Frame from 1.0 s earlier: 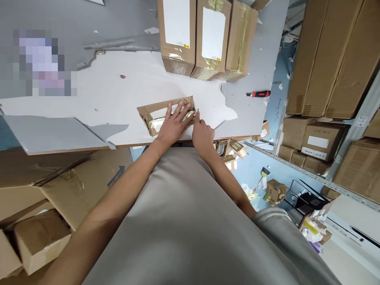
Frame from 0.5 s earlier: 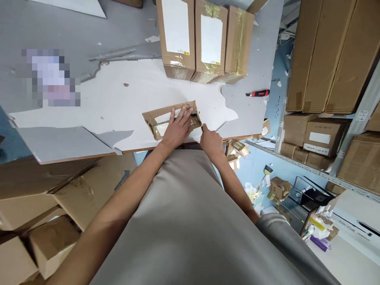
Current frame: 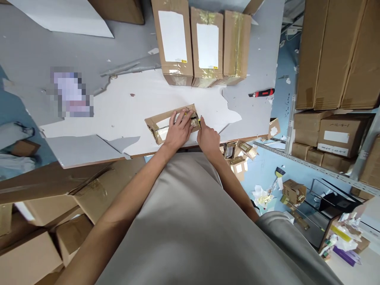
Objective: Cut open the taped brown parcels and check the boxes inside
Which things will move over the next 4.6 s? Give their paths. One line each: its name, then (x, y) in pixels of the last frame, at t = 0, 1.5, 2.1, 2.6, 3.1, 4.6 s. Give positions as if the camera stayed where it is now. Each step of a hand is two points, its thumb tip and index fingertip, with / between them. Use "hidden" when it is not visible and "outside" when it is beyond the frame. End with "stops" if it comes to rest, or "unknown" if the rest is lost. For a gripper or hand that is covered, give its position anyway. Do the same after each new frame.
taped brown cardboard parcel: (172, 123) (183, 126) (172, 124) (158, 128) stops
yellow and black utility knife: (200, 123) (211, 126) (197, 123) (191, 130) (184, 134) (181, 133)
left hand: (192, 126)/(196, 115) (193, 137)/(191, 108) (166, 139)/(154, 123) (171, 132)/(172, 121) (179, 135)/(180, 129) (179, 135)/(184, 128)
right hand: (202, 131)/(201, 115) (210, 120)/(208, 123) (196, 129)/(193, 123) (187, 132)/(186, 126) (186, 141)/(187, 127) (183, 143)/(186, 132)

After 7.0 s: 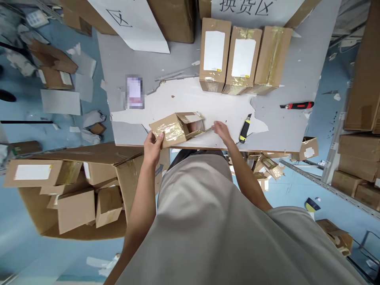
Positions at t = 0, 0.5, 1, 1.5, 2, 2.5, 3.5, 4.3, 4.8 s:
taped brown cardboard parcel: (176, 129) (176, 129) (167, 136) (171, 130) (181, 127) (184, 128) (42, 211) stops
small orange product box: hidden hidden hidden hidden hidden hidden (192, 129) (181, 141) (161, 133)
white foam wrapping sheet: (196, 126) (196, 126) (196, 126) (196, 126) (196, 126) (203, 126) (168, 130) (184, 128) (189, 115)
left hand: (164, 133)/(162, 129) (178, 123)/(178, 120) (192, 135)/(185, 115) (189, 126)/(183, 108) (187, 122)/(191, 115) (191, 138)/(191, 106) (186, 130)/(183, 106) (167, 135)/(167, 121) (133, 122)/(136, 114)

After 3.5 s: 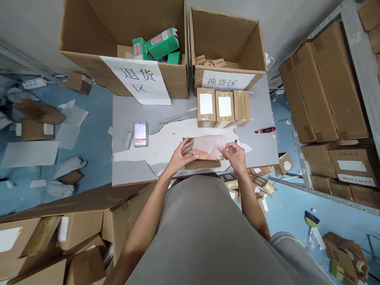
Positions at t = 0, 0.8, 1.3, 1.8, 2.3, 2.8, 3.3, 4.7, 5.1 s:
small orange product box: (202, 154) (195, 163) (179, 159) (192, 150) (200, 141) (200, 143) (194, 146) (183, 145) (181, 149)
left hand: (198, 155)/(190, 139) (187, 159)/(182, 150) (165, 152)/(160, 148) (181, 144)/(173, 140) (194, 147)/(185, 136) (193, 151)/(191, 152) (190, 151)/(179, 135) (188, 144)/(186, 140) (183, 142)/(185, 139)
right hand: (218, 147)/(224, 149) (230, 144)/(228, 142) (210, 153)/(208, 153) (217, 151)/(212, 148) (210, 146)/(207, 145) (211, 147)/(212, 138) (205, 151)/(204, 150) (191, 162)/(188, 161) (189, 166)/(183, 164)

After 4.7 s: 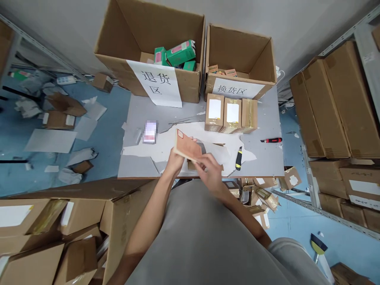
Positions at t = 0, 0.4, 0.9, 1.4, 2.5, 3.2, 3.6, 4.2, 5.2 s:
taped brown cardboard parcel: (199, 160) (199, 160) (199, 160) (199, 160) (199, 160) (199, 160) (199, 160) (203, 158) (206, 157)
small orange product box: (188, 146) (186, 150) (204, 154) (200, 149) (207, 153) (231, 73) stops
white foam wrapping sheet: (211, 150) (211, 150) (211, 150) (211, 150) (211, 150) (211, 150) (211, 150) (205, 155) (202, 155)
left hand: (193, 143)/(193, 140) (189, 141)/(191, 140) (191, 151)/(189, 153) (189, 145)/(189, 145) (210, 148)/(208, 145) (204, 94)/(200, 87) (189, 152)/(175, 138) (199, 156)/(201, 158) (189, 155)/(189, 148)
right hand: (195, 161)/(192, 160) (192, 165)/(186, 163) (213, 153)/(211, 150) (213, 147)/(209, 148) (222, 151)/(219, 147) (240, 109)/(238, 104) (220, 160)/(221, 152) (218, 158)/(215, 157) (217, 152)/(223, 147)

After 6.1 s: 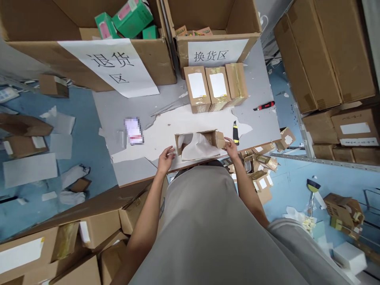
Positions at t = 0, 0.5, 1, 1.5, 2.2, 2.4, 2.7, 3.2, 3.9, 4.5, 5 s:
taped brown cardboard parcel: (199, 145) (214, 152) (268, 165) (284, 175) hidden hidden hidden hidden hidden hidden hidden
white foam wrapping sheet: (199, 146) (215, 154) (270, 166) (292, 182) hidden hidden hidden hidden hidden hidden hidden
taped brown cardboard parcel: (236, 82) (236, 82) (236, 82) (236, 82) (236, 82) (236, 82) (236, 82) (236, 82) (237, 81) (224, 136) (193, 143)
left hand: (176, 150)/(174, 148) (200, 158)/(199, 149) (255, 165)/(257, 155) (278, 173)/(278, 170) (220, 142)/(214, 140) (203, 134)/(199, 133) (185, 128)/(185, 127) (185, 133)/(185, 133) (218, 131)/(213, 130) (191, 145)/(186, 139) (187, 158)/(179, 145)
right hand: (223, 139)/(222, 138) (229, 165)/(234, 151) (277, 177)/(275, 173) (285, 185)/(282, 187) (237, 131)/(234, 131) (217, 119)/(218, 115) (192, 105)/(203, 93) (225, 94)/(235, 89) (232, 97)/(244, 88) (232, 151)/(236, 130) (211, 147)/(204, 129)

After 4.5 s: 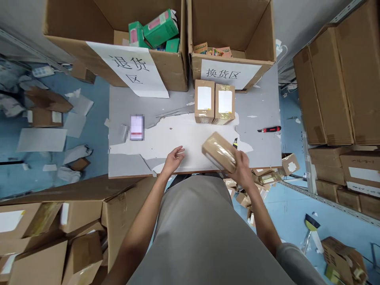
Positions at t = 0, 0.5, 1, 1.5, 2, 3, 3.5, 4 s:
taped brown cardboard parcel: (220, 153) (189, 153) (192, 149) (195, 148) (196, 145) (197, 151) (196, 149) (196, 147)
left hand: (185, 155)/(183, 147) (179, 166)/(176, 151) (181, 163)/(179, 156) (176, 155)/(179, 155) (179, 157)/(178, 153) (180, 163)/(181, 157) (177, 154)/(179, 156) (180, 162)/(179, 159)
right hand: (225, 170)/(233, 150) (206, 160)/(202, 142) (204, 157)/(207, 149) (214, 151)/(212, 150) (212, 153)/(212, 152) (211, 158)/(210, 153) (213, 149)/(212, 151) (214, 157)/(212, 154)

